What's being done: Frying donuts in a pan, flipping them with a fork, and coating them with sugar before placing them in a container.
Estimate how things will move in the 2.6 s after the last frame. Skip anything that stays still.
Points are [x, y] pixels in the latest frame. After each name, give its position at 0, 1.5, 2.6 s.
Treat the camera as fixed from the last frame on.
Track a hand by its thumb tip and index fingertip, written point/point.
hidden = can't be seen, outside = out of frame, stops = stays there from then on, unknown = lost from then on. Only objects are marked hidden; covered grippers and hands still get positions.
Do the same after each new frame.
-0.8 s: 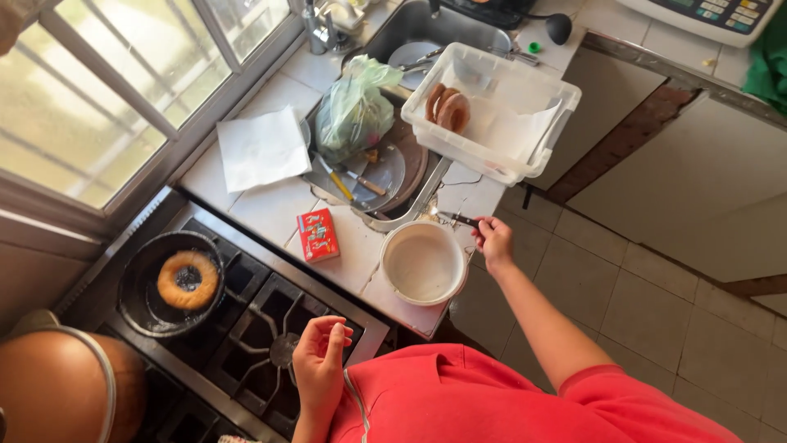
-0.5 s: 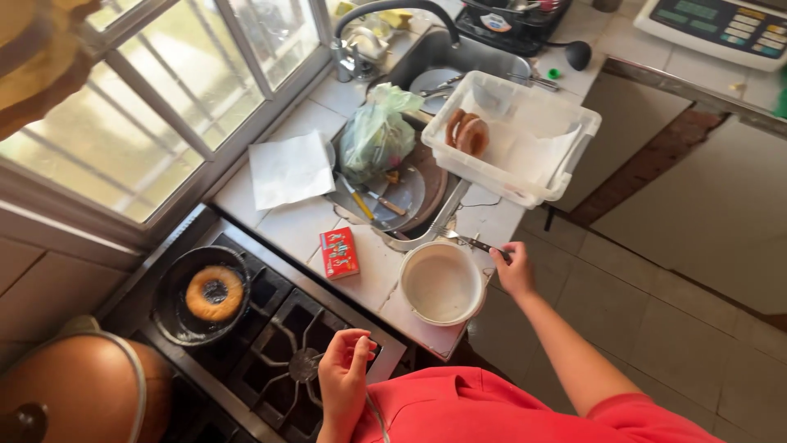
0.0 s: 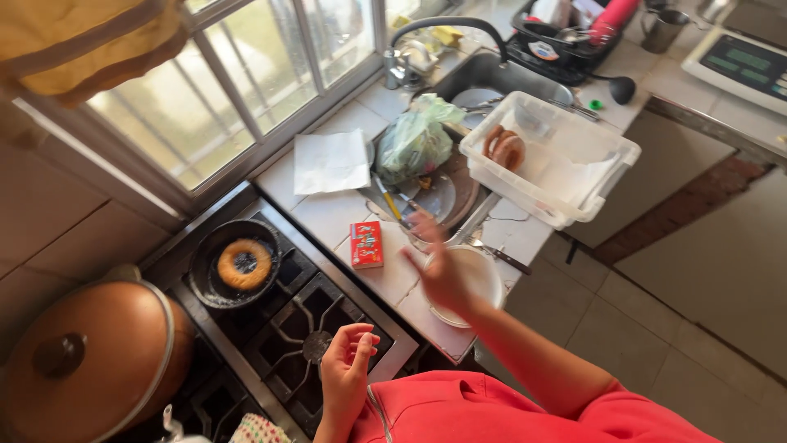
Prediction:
left hand: [368, 337]/[370, 330] [331, 350]/[339, 346] [315, 365]/[324, 371]
right hand: [402, 254]/[416, 223] [305, 382]/[295, 387] [301, 441]/[271, 394]

